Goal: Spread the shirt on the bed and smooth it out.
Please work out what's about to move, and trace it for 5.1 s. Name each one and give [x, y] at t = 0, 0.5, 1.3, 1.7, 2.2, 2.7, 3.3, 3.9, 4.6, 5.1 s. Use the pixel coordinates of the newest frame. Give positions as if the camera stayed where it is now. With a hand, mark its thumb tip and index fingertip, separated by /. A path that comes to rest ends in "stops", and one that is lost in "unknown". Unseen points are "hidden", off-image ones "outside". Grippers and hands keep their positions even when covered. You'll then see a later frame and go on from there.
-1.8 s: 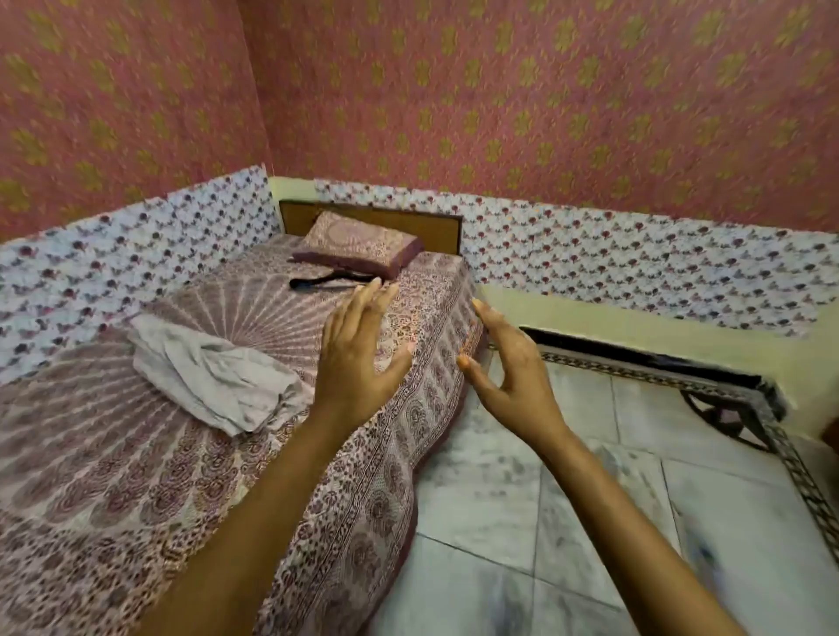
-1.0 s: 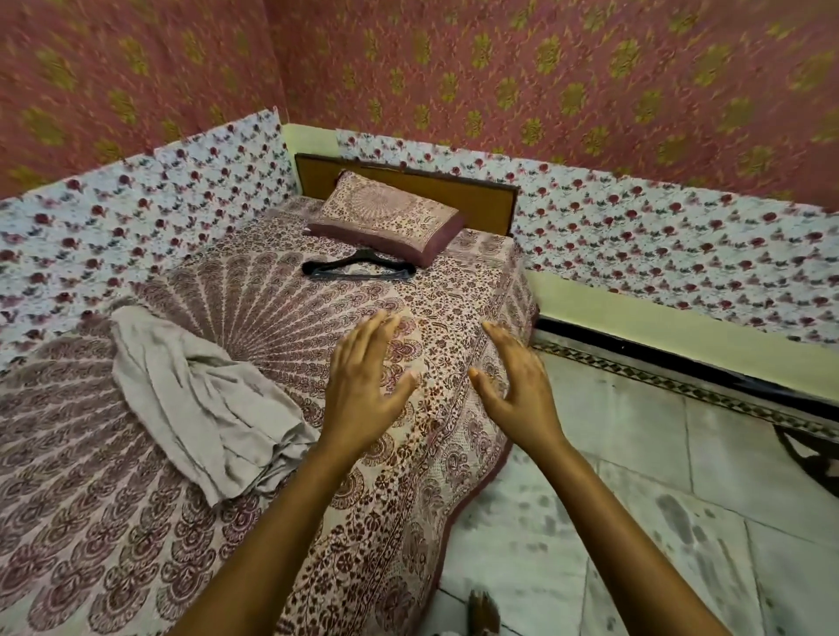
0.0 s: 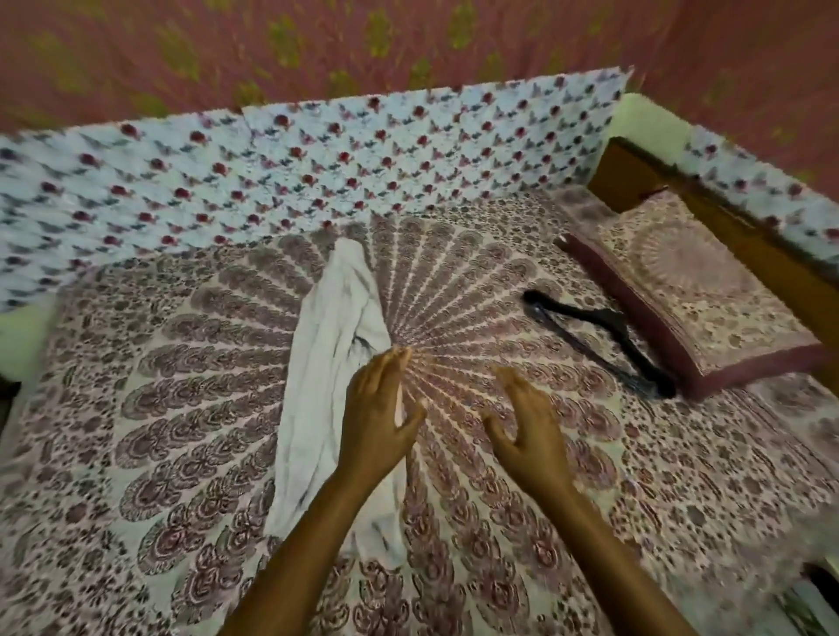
white button-up shirt: [328, 393] [328, 393] [349, 367] [361, 362] [378, 361] [371, 331] [394, 291] hidden [528, 324] [399, 326]
left hand: [423, 396]/[407, 351] [345, 300]/[333, 283] [328, 284]/[318, 285] [308, 286]/[305, 280] [369, 281]/[354, 272] [329, 245]/[334, 243] [276, 67]/[268, 85] unknown
right hand: [482, 405]/[497, 359] [384, 301]/[386, 285] [350, 293]/[355, 276] [404, 273]/[409, 266] [376, 278]/[381, 267] [381, 231]/[390, 243] [457, 93]/[459, 121] unknown

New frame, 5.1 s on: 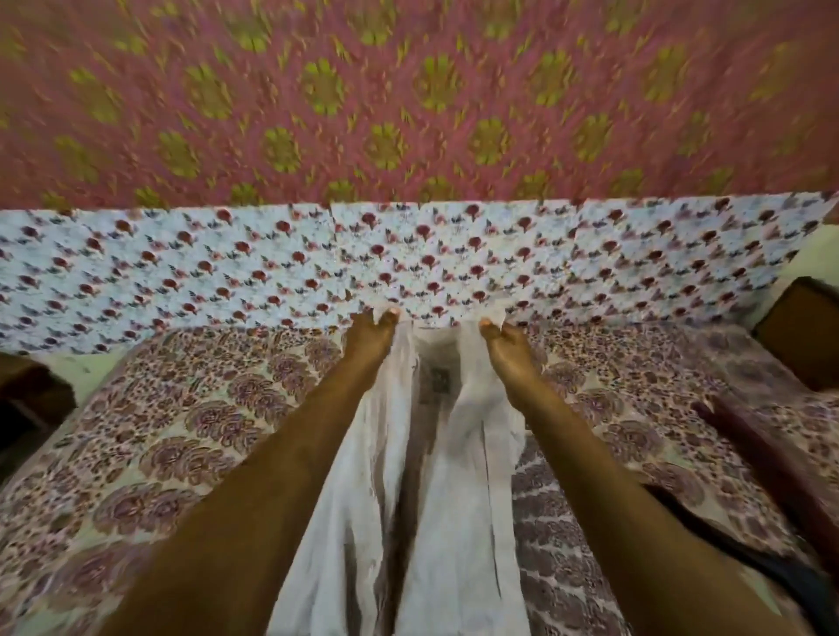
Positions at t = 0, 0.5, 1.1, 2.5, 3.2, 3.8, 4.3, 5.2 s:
white button-up shirt: [426, 525] [418, 571] outside outside [401, 567] [396, 574] [405, 548] [396, 547]
left hand: [395, 307]/[384, 311] [376, 518]/[379, 509] outside outside [256, 580]/[284, 526] [259, 526]/[260, 543] [337, 428]/[332, 438] [304, 412]/[299, 410]
right hand: [483, 319]/[478, 323] [440, 544]/[462, 534] outside outside [305, 497]/[322, 474] [426, 472]/[444, 458] [419, 404]/[413, 408] [400, 423]/[403, 433]

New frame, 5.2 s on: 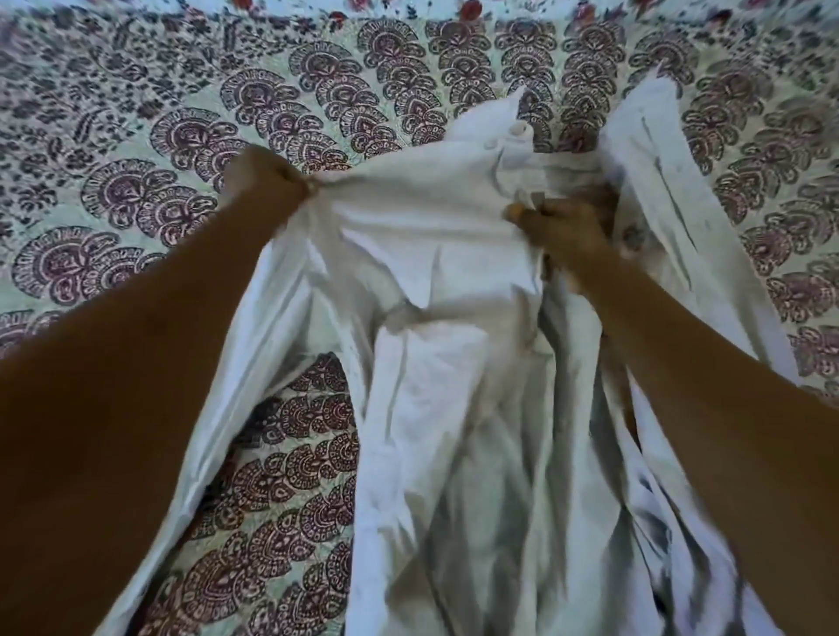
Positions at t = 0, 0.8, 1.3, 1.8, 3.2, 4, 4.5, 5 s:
white button-up shirt: [505, 420] [526, 500] [522, 505] [533, 523] outside outside outside [539, 624]
left hand: [312, 187]/[300, 183] [261, 342]/[273, 316] [370, 549]/[361, 536] [270, 567]/[276, 565] outside outside outside outside
right hand: [509, 212]/[521, 232] [581, 350]/[589, 367] [468, 543]/[469, 550] outside outside outside outside outside

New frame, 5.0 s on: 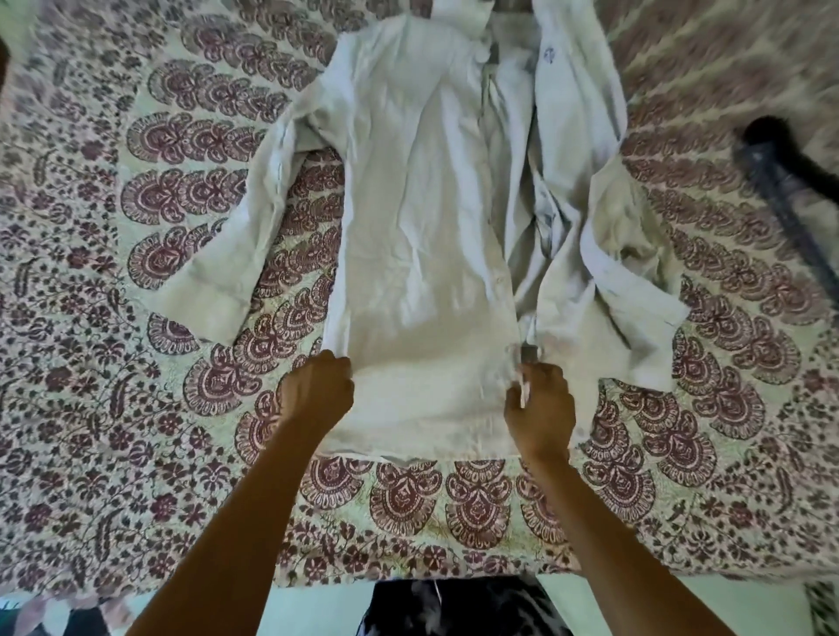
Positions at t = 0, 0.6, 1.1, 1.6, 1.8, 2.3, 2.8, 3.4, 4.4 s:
white button-up shirt: [478, 236] [479, 233] [477, 217] [506, 204] [501, 195] [503, 155] [496, 217] [450, 168] [478, 210]
left hand: [345, 373]/[347, 372] [517, 256]/[517, 252] [514, 228]/[477, 226] [512, 237]/[489, 242] [540, 214]/[529, 182] [603, 133]/[604, 114] [521, 127]/[507, 121] [588, 79]/[594, 57] [582, 42]/outside
right hand: [518, 389]/[525, 366] [604, 274]/[619, 269] [646, 272]/[664, 258] [838, 254]/[836, 262] [784, 283]/[786, 302] [799, 268]/[801, 283] [798, 285]/[800, 300] [606, 121]/[612, 120] [592, 52]/[598, 69]

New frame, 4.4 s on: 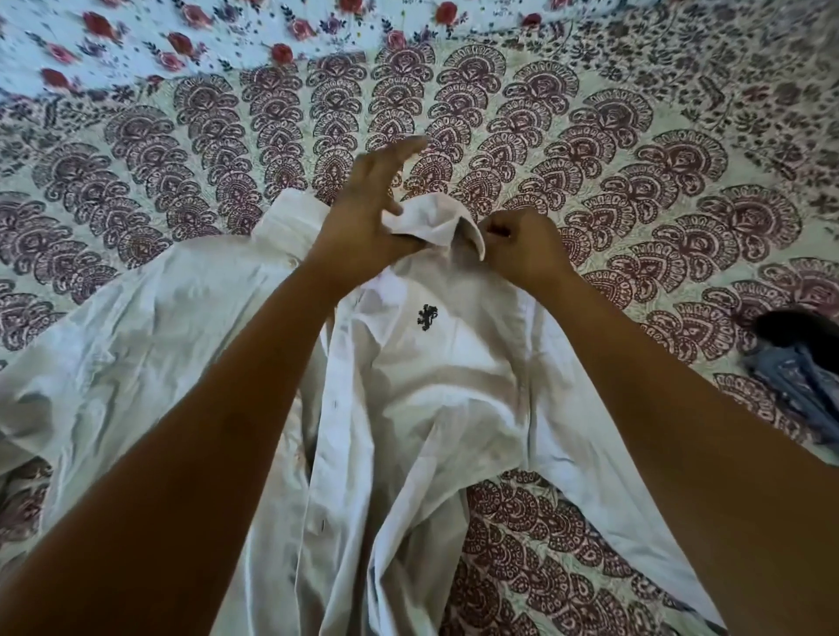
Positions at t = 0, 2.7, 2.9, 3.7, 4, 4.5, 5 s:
white button-up shirt: [334, 485] [359, 463] [359, 467] [318, 560] [292, 592] [283, 603] outside
right hand: [469, 232]/[484, 256] [531, 223]/[545, 225] [524, 275]/[540, 248] outside outside outside outside

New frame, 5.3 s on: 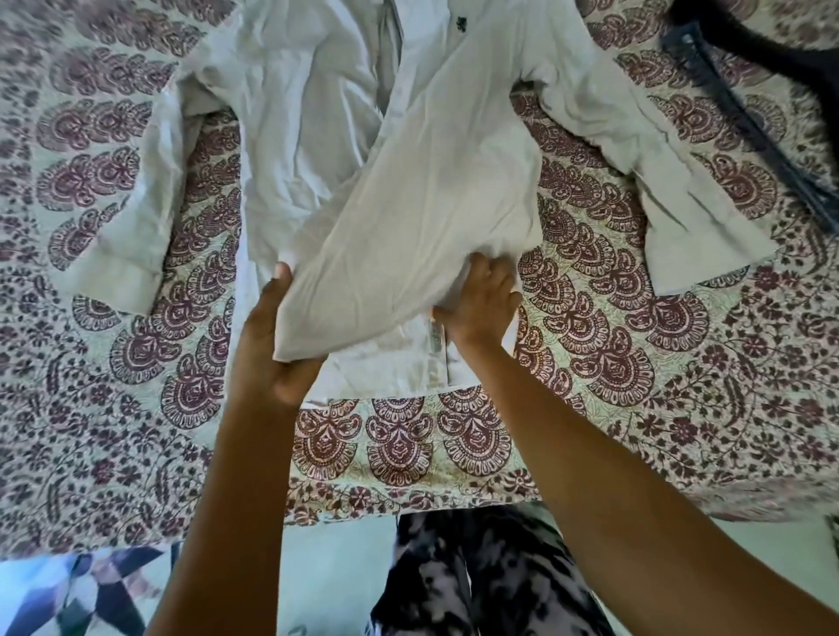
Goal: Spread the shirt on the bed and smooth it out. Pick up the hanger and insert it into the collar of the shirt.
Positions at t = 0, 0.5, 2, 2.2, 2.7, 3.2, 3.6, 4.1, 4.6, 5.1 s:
white button-up shirt: [387, 177] [410, 188] [409, 190] [404, 178] stops
black plastic hanger: [787, 85] [787, 85] [787, 85] [787, 85] [787, 85] [787, 85] [707, 144] [659, 111] [442, 78] [332, 34]
left hand: [291, 267]/[310, 262] [373, 367]/[379, 370] [410, 374]/[412, 356] [411, 332]/[412, 311] [534, 205]/[538, 187] [773, 77]/[778, 59] [789, 67]/[794, 47] [729, 24]/outside [413, 6]/outside outside
right hand: [438, 307]/[480, 259] [626, 303]/[627, 299] [611, 364]/[620, 348] [583, 340]/[596, 314] [688, 225]/[710, 198] outside outside [827, 108]/[834, 94] [555, 48]/[556, 40] [433, 29]/[438, 30]

